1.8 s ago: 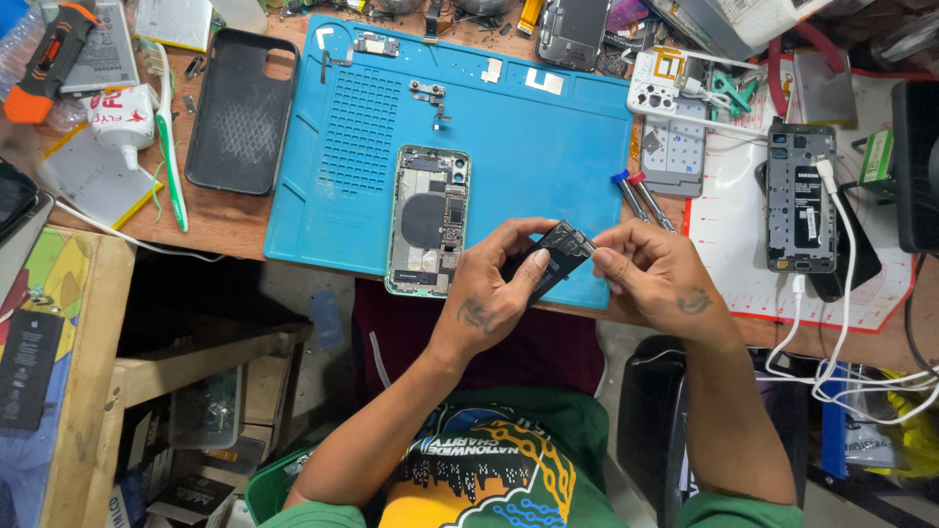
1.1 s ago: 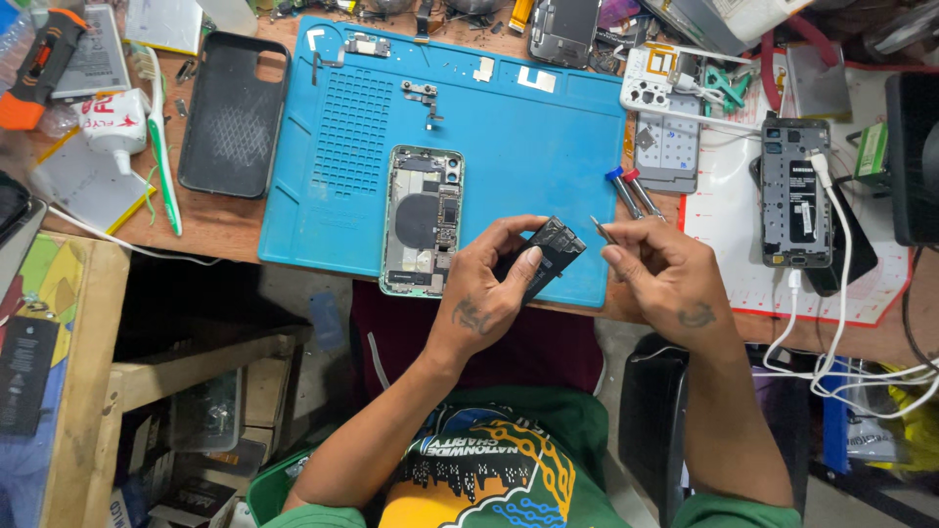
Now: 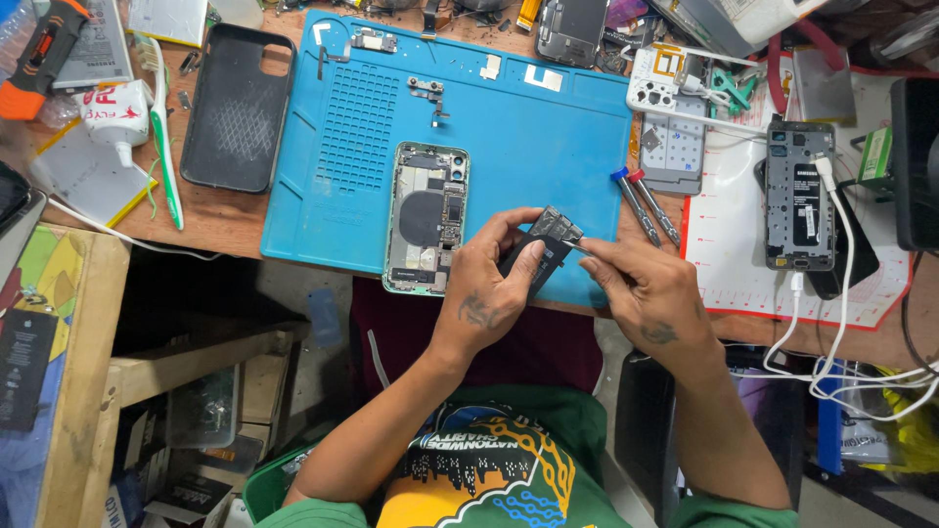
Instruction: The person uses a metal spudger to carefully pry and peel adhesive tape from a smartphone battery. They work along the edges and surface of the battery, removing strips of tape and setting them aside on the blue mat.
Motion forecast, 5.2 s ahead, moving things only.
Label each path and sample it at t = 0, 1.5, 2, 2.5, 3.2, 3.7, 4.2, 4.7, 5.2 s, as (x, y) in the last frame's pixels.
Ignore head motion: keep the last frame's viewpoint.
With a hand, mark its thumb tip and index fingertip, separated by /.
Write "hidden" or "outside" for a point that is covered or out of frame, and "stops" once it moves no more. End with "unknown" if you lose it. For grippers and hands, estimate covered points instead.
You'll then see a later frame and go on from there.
black smartphone battery: (543, 251) (542, 254) (541, 252) (541, 252) (541, 252) (548, 252) (546, 215) stops
metal spudger: (587, 251) (583, 247) (578, 245) (575, 244) (589, 244) (597, 238) (592, 299) (610, 250) (578, 238)
left hand: (540, 245)/(541, 214) (540, 249)/(538, 216) (540, 250)/(539, 214) (540, 248)/(537, 212) (541, 245)/(537, 212) (546, 246)/(550, 212) (543, 225)/(527, 210) (555, 188)/(552, 150) (555, 193)/(555, 158)
right hand: (587, 262)/(584, 239) (572, 263)/(576, 231) (580, 249)/(579, 237) (574, 251)/(583, 244) (579, 245)/(591, 245) (592, 242)/(592, 226) (606, 229)/(596, 240) (609, 263)/(605, 227) (595, 252)/(590, 233)

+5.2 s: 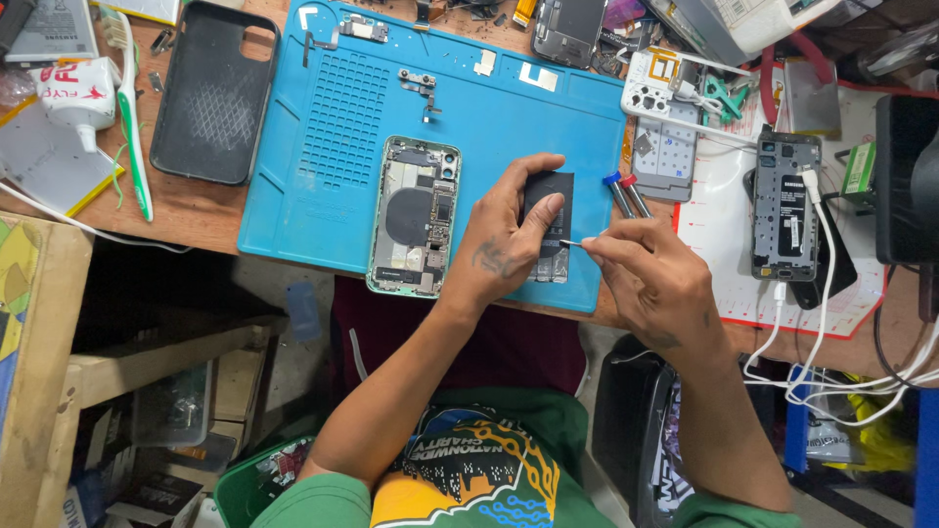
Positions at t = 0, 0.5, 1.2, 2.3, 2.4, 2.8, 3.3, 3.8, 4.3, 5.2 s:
metal spudger: (578, 245) (570, 254) (573, 257) (576, 253) (578, 252) (599, 232) (587, 258) (577, 262) stops
left hand: (556, 198)/(557, 162) (559, 199)/(563, 161) (563, 202)/(565, 166) (573, 209)/(571, 172) (572, 210)/(568, 174) (574, 214)/(571, 173) (564, 204)/(566, 171) (565, 205)/(563, 170) (568, 204)/(565, 172) (573, 210)/(569, 178)
right hand: (594, 259)/(591, 240) (592, 264)/(582, 248) (587, 271)/(577, 246) (592, 264)/(590, 247) (595, 262)/(594, 245) (607, 242)/(609, 227) (592, 278)/(597, 256) (591, 282)/(582, 250) (583, 277)/(579, 251) (590, 275)/(578, 257)

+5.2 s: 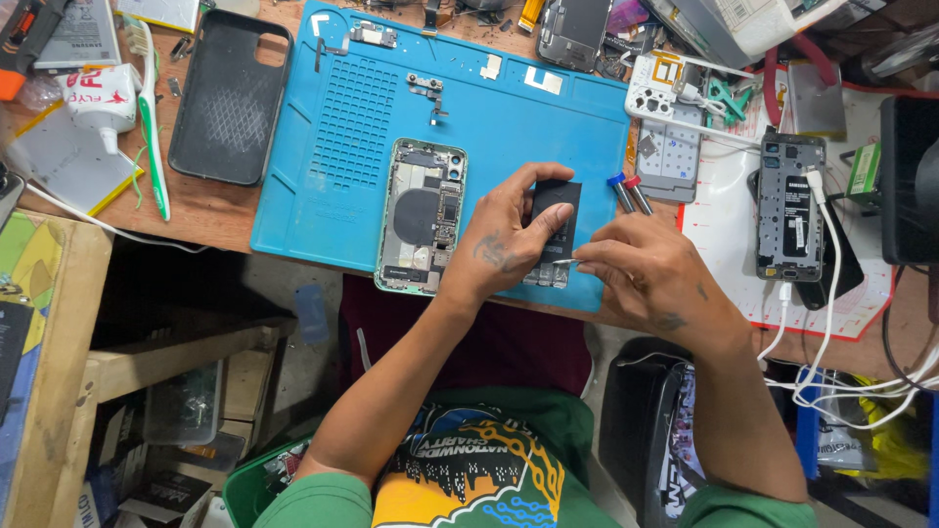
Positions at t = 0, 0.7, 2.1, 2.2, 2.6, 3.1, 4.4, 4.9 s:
metal spudger: (571, 263) (575, 256) (612, 247) (606, 255) (614, 250) hidden (591, 398) (616, 350)
right hand: (589, 272)/(577, 254) (589, 266)/(584, 250) (614, 253)/(599, 241) (611, 259)/(592, 247) (621, 258)/(601, 257) (618, 267)/(599, 257) (563, 401)/(550, 394) (630, 310)/(621, 300)

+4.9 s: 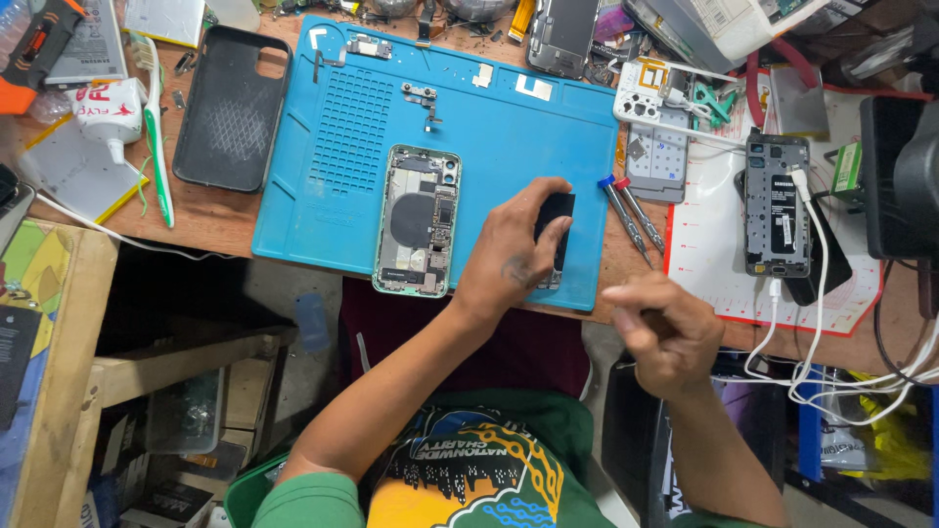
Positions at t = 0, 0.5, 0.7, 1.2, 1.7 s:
metal spudger: (611, 346) (632, 304) (596, 359) (577, 275) (569, 277)
left hand: (571, 216)/(566, 183) (557, 224)/(556, 186) (544, 222)/(548, 195) (541, 301)/(536, 270) (539, 295)/(534, 268)
right hand: (624, 307)/(615, 297) (616, 317)/(599, 309) (589, 371)/(583, 359) (596, 288)/(592, 273) (592, 294)/(579, 271)

